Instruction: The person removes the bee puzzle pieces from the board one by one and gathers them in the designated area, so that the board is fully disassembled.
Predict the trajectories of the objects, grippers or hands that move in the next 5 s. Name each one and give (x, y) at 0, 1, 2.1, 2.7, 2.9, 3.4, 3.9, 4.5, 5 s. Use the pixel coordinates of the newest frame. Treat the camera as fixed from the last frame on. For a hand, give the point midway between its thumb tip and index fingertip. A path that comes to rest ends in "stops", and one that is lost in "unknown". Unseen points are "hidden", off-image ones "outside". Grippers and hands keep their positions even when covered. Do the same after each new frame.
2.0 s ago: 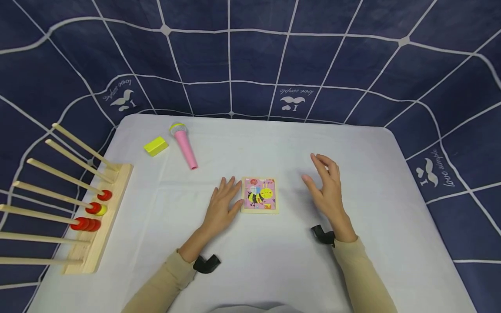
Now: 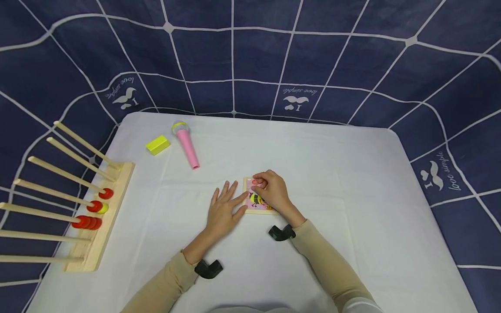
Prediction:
pink corner puzzle piece with red balloon: (253, 183) (252, 184) (252, 180) (303, 166) (302, 169) stops
right hand: (250, 184) (250, 185) (254, 179) (304, 165) (305, 167) (304, 169) (305, 169) (305, 169) (306, 165)

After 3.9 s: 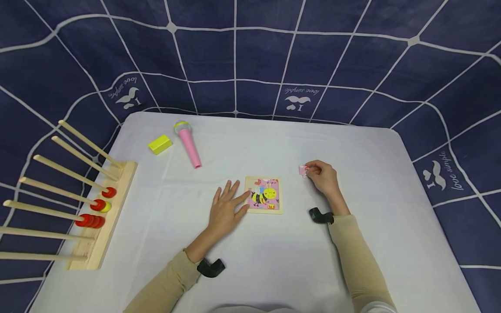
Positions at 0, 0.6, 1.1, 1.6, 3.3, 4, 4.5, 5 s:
right hand: (306, 169) (307, 169) (308, 164) (277, 169) (262, 182) stops

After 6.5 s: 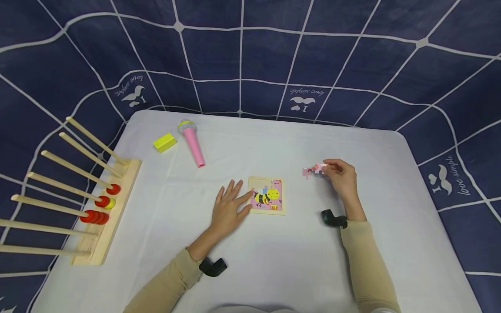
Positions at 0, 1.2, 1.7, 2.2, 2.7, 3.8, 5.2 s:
right hand: (322, 165) (323, 170) (323, 170) (326, 166) (297, 170) (275, 184) (274, 186)

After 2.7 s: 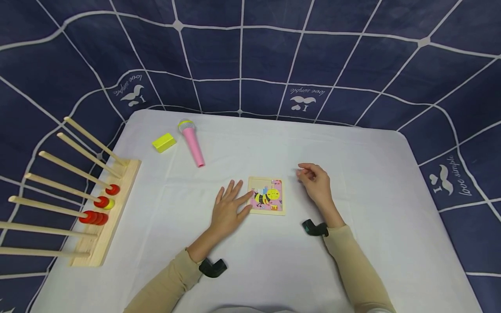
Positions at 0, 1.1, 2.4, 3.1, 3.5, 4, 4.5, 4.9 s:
pink corner puzzle piece with bee antennae: (277, 184) (277, 183) (277, 184) (294, 174) (332, 169) (334, 172) (332, 174) (331, 175)
right hand: (298, 170) (275, 184) (275, 186) (294, 172) (332, 168) (337, 170) stops

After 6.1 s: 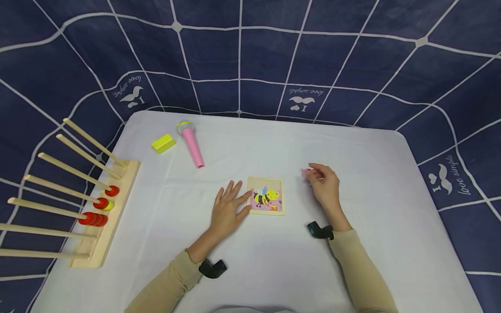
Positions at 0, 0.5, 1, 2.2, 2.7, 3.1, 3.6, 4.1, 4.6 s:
pink edge puzzle piece with bee tail: (257, 195) (257, 195) (257, 195) (257, 193) (257, 194) (257, 194) (265, 188) (303, 180) (307, 180)
right hand: (309, 169) (266, 182) (256, 191) (254, 196) (256, 195) (256, 192) (266, 184) (305, 177) (311, 179)

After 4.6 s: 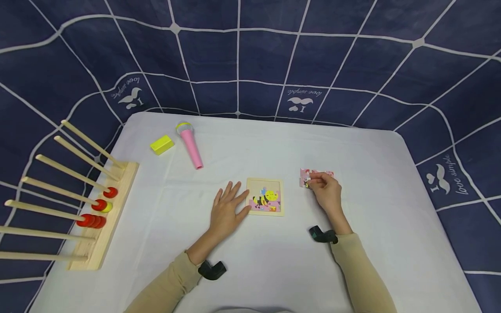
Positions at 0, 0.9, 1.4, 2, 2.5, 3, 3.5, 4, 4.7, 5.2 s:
right hand: (309, 180) (310, 182) (309, 183) (311, 180) (273, 190) (263, 196) stops

